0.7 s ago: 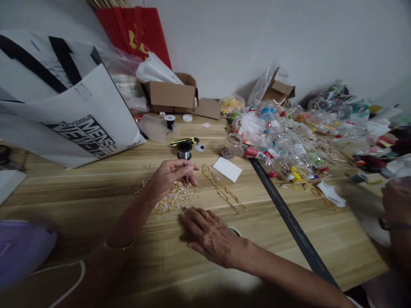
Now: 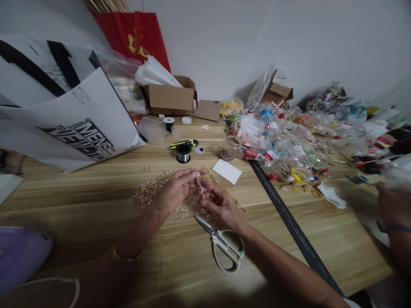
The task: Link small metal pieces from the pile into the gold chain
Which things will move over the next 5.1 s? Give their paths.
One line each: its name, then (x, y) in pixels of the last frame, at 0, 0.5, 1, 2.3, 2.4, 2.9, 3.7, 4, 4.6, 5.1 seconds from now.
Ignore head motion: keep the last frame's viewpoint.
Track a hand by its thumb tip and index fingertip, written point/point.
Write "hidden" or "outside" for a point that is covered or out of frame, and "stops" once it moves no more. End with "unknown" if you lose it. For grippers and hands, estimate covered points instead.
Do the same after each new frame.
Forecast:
thin beaded gold chain necklace: (200, 183) (202, 184) (201, 184) (200, 186) (200, 186) (205, 183) (211, 169) (217, 166) (238, 163) (241, 163)
left hand: (200, 174)/(206, 173) (198, 173)/(203, 171) (195, 170)/(200, 168) (198, 172)/(204, 171) (198, 172)/(204, 171) (196, 172)/(202, 170) (210, 191)/(217, 193) (214, 197)/(217, 201) (211, 193)/(213, 196) (210, 193)/(211, 196)
right hand: (201, 202)/(198, 192) (211, 198)/(205, 193) (212, 201)/(209, 191) (204, 205)/(200, 199) (204, 204)/(200, 198) (218, 190)/(220, 189) (218, 148)/(218, 147) (230, 144)/(229, 141) (263, 136)/(261, 134) (264, 130)/(261, 130)

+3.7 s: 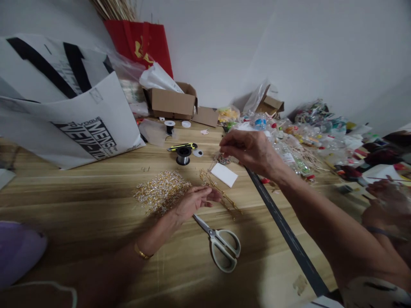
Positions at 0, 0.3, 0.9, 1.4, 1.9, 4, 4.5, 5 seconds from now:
thin beaded gold chain necklace: (214, 169) (220, 166) (239, 164) (241, 165) (241, 162) (223, 147) (222, 177) (222, 182)
left hand: (211, 190)/(217, 193) (214, 197)/(217, 201) (211, 193)/(212, 196) (210, 193)/(211, 196) (212, 196)/(216, 194) (216, 202)/(220, 194) (213, 236)/(221, 224) (210, 237)/(220, 227)
right hand: (222, 150)/(221, 149) (233, 147)/(231, 145) (261, 142)/(259, 140) (262, 137)/(259, 137) (267, 134)/(264, 133) (239, 112)/(235, 110) (238, 173)/(235, 174) (241, 198)/(238, 198)

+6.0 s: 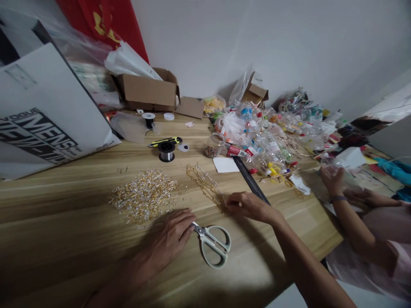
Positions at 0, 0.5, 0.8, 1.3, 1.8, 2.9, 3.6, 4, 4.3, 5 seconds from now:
left hand: (193, 225)/(199, 220) (193, 227)/(200, 223) (193, 227)/(199, 223) (193, 227)/(199, 224) (192, 227)/(199, 223) (191, 224)/(197, 219) (159, 190)/(161, 194) (162, 190)/(164, 193) (166, 195)/(170, 197) (162, 192)/(166, 192)
right hand: (231, 205)/(229, 208) (204, 166)/(205, 168) (197, 163)/(200, 164) (199, 161)/(199, 163) (198, 167)/(198, 165) (209, 173)/(209, 172) (189, 201)/(187, 201) (191, 183)/(189, 183) (184, 186)/(182, 188) (178, 189)/(178, 189)

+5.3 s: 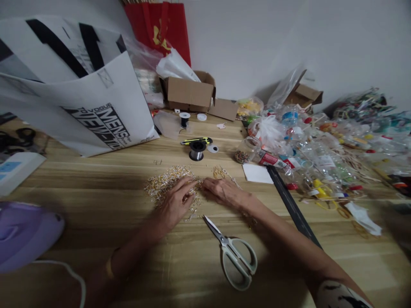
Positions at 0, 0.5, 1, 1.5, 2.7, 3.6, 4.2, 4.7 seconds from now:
left hand: (193, 193)/(199, 185) (199, 199)/(200, 205) (200, 201)/(200, 207) (202, 207)/(203, 213) (203, 208)/(203, 213) (201, 204)/(202, 206) (203, 207)/(211, 201) (195, 202)/(194, 205)
right hand: (205, 193)/(205, 192) (208, 203)/(207, 204) (209, 207)/(207, 209) (207, 214)/(207, 213) (214, 215)/(212, 219) (215, 198)/(214, 201) stops

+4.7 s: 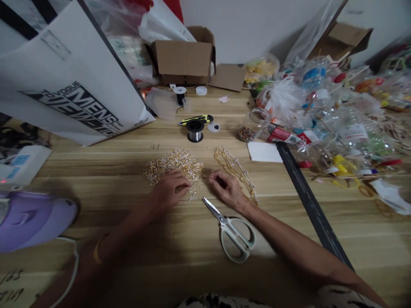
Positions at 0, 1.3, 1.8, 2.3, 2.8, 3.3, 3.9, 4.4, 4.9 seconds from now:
white-handled scissors: (225, 223) (224, 253) (222, 256) stops
left hand: (191, 186)/(190, 189) (218, 258)/(215, 252) (190, 199)/(188, 201) (188, 197)/(190, 204) (192, 198)/(194, 197) (195, 198)/(195, 196) (184, 192)/(189, 190) (183, 190)/(183, 196) (182, 188)/(182, 193)
right hand: (211, 181)/(210, 184) (206, 193)/(202, 193) (203, 195)/(198, 195) (199, 193)/(197, 195) (199, 194)/(200, 196) (198, 198)/(198, 201) (203, 194)/(201, 196) stops

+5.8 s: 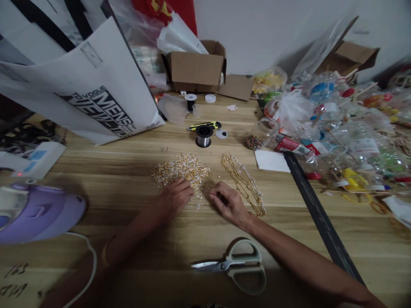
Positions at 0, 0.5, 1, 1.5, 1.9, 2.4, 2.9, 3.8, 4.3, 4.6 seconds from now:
left hand: (194, 194)/(191, 199) (201, 205)/(201, 207) (201, 209)/(196, 212) (198, 215)/(193, 221) (202, 203)/(201, 202) (203, 202)/(201, 207) (203, 199)/(203, 205) (197, 182)/(196, 186) (195, 181)/(194, 185) (193, 178)/(193, 181)
right hand: (212, 196)/(210, 199) (214, 192)/(213, 196) (212, 194)/(213, 197) (212, 197)/(209, 199) (209, 203)/(207, 204) (207, 208)/(204, 202) (209, 203)/(206, 204) stops

